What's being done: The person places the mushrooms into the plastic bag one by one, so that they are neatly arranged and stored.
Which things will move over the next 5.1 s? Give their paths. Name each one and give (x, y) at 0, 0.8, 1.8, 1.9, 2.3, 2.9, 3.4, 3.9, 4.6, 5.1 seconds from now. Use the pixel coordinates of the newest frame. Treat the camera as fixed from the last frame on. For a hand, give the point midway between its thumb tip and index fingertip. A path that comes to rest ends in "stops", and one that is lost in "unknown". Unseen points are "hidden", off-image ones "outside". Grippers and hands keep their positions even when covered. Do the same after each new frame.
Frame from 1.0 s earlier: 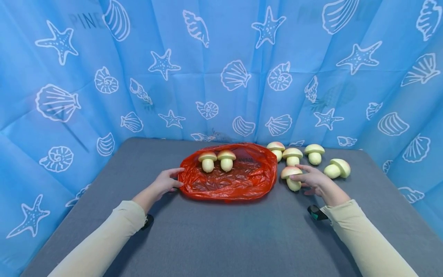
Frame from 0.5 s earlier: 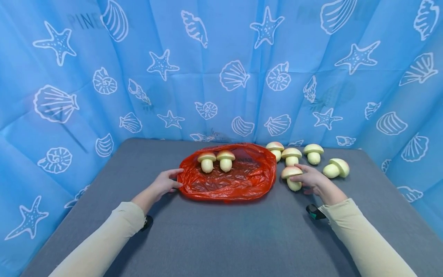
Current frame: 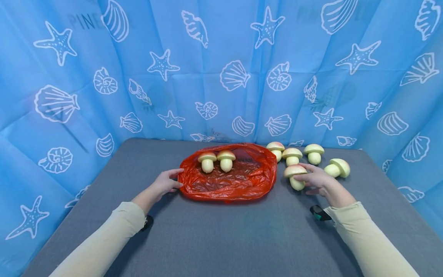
cream toy mushroom: (296, 176) (297, 169) (277, 159) (275, 159) (263, 158) (251, 159) (249, 160) (245, 160) stops
right hand: (302, 170) (303, 163) (281, 155) (279, 155) (268, 154) (259, 156) (258, 159) (253, 160) (252, 162) (257, 161)

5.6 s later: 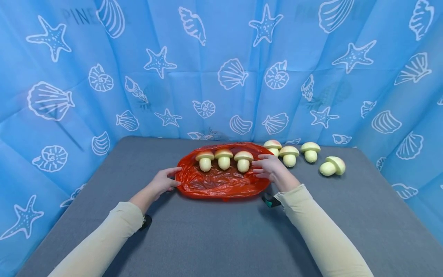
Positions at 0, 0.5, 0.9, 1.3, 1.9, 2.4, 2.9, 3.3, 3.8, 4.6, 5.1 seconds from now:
right hand: (261, 159) (268, 160) (277, 157) (290, 156) (308, 157) (322, 158) (337, 161) (347, 165) (345, 163) (343, 165) (338, 165)

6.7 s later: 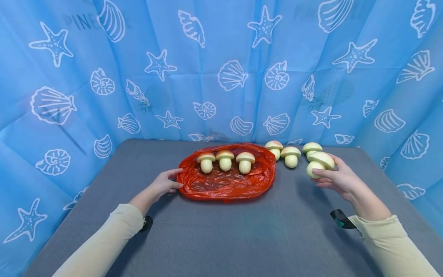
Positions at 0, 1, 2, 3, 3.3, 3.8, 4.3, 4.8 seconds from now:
cream toy mushroom: (319, 164) (297, 167) (273, 171) (253, 166) (245, 166) (234, 165) (220, 173) (211, 179)
right hand: (324, 161) (302, 163) (276, 166) (257, 162) (250, 162) (237, 162) (224, 169) (215, 174)

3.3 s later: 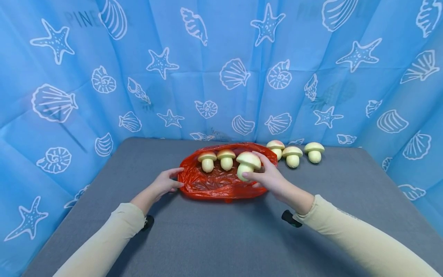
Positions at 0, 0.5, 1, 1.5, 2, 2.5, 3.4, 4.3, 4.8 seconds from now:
cream toy mushroom: (247, 165) (236, 165) (222, 173) (213, 179) (206, 182) (202, 180) stops
right hand: (252, 162) (239, 162) (226, 169) (217, 174) (211, 179) (206, 181) (205, 188) (214, 190) (232, 180)

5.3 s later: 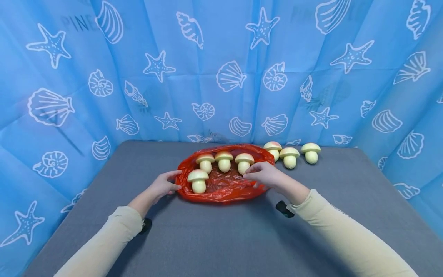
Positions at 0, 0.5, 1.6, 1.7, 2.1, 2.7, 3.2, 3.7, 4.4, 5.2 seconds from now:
right hand: (249, 176) (265, 173) (294, 162) (297, 160) (311, 152) (319, 149) (320, 149) (317, 149) (319, 150) (322, 151)

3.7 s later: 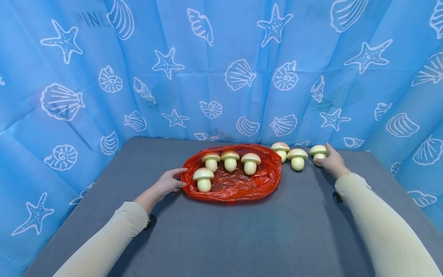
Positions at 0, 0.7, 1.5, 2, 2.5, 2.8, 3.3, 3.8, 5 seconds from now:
cream toy mushroom: (319, 155) (320, 155) (323, 157) (324, 160) (322, 161) (321, 162) (320, 163) (317, 166) (302, 170)
right hand: (327, 151) (329, 153) (332, 154) (334, 156) (332, 157) (331, 159) (331, 160) (328, 164) (311, 168)

